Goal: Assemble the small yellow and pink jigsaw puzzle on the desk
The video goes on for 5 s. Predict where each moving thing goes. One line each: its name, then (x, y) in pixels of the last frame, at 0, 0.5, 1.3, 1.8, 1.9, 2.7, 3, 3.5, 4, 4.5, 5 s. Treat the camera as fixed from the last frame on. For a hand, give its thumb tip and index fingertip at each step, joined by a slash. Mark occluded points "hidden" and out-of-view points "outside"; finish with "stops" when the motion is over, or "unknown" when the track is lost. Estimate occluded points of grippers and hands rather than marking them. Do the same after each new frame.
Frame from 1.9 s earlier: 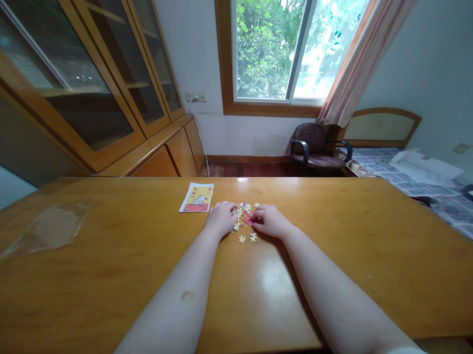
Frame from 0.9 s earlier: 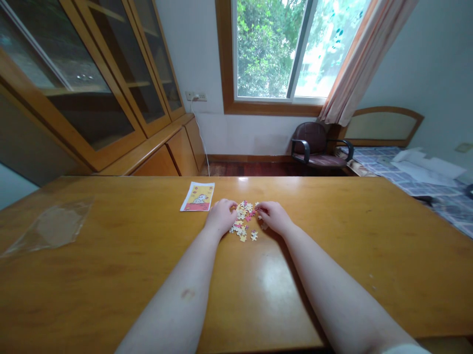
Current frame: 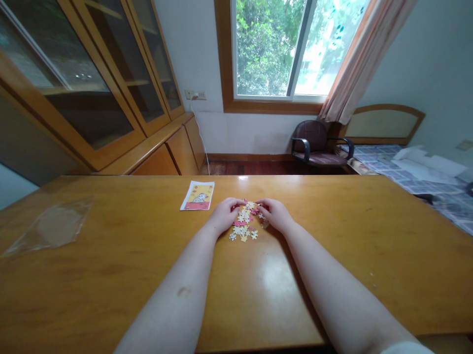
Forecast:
left hand: (237, 210)/(246, 206) (236, 221)/(244, 218) (237, 219)/(245, 214) (238, 212)/(245, 210) (238, 209)/(243, 209) (240, 208)/(241, 209) (247, 214)/(246, 213) (244, 210)/(246, 211) (245, 217)/(242, 200) (245, 214)/(245, 204) (231, 221)/(228, 204)
right hand: (258, 208)/(255, 205) (263, 209)/(263, 210) (260, 215)/(260, 214) (261, 206)/(258, 207) (261, 206)/(259, 207) (258, 210)/(255, 210) (253, 215)/(252, 212) (255, 214)/(254, 215) (247, 233)/(249, 201) (243, 230)/(245, 204) (253, 235)/(257, 204)

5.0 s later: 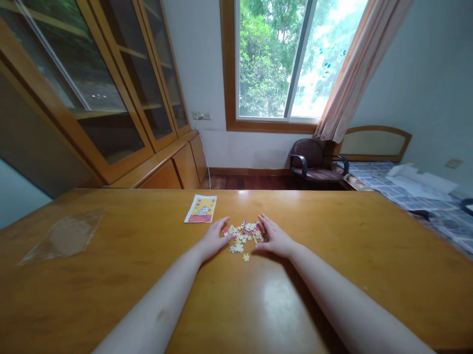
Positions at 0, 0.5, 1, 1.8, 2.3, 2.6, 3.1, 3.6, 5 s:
left hand: (232, 234)/(230, 218) (242, 231)/(242, 220) (232, 230)/(235, 227) (237, 231)/(235, 220) (241, 236)/(239, 218) (247, 235)/(246, 222) (247, 228)/(248, 218) (228, 242)/(228, 228) unknown
right hand: (253, 249)/(257, 218) (236, 248)/(241, 222) (244, 241)/(242, 226) (241, 243)/(245, 222) (241, 246)/(249, 220) (242, 241)/(243, 222) (247, 232)/(245, 218) (273, 242)/(277, 222) unknown

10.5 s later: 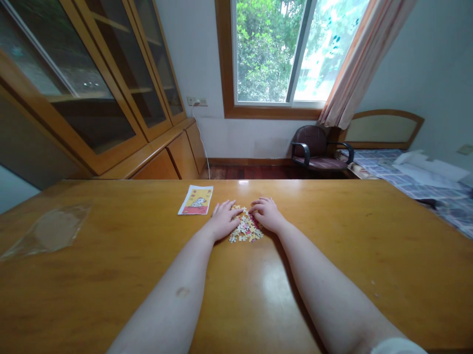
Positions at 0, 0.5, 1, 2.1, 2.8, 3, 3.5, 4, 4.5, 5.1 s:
left hand: (240, 220)/(244, 210) (239, 219)/(242, 210) (242, 225)/(248, 214) (243, 222)/(245, 213) (240, 216)/(241, 208) (240, 216)/(240, 208) (244, 221)/(248, 216) (240, 218)/(243, 211) (239, 217)/(242, 212) (231, 214)/(239, 211)

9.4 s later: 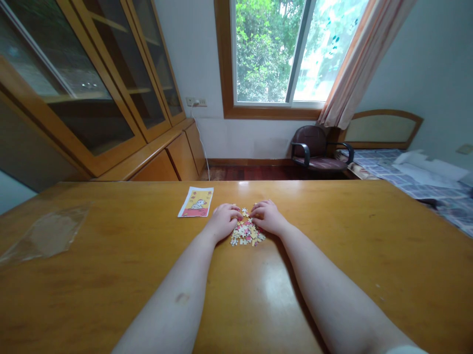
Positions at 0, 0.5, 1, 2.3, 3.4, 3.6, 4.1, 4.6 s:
left hand: (236, 218)/(243, 220) (233, 217)/(242, 217) (236, 218)/(243, 212) (235, 221)/(245, 222) (233, 217)/(240, 212) (233, 217)/(239, 211) (229, 216)/(239, 213) (230, 218)/(242, 219)
right hand: (252, 220)/(250, 219) (250, 219)/(248, 220) (251, 214)/(249, 216) (255, 211)/(252, 213) (246, 223)/(243, 213) (254, 213)/(250, 212) (261, 210)/(256, 209) (258, 212)/(253, 215)

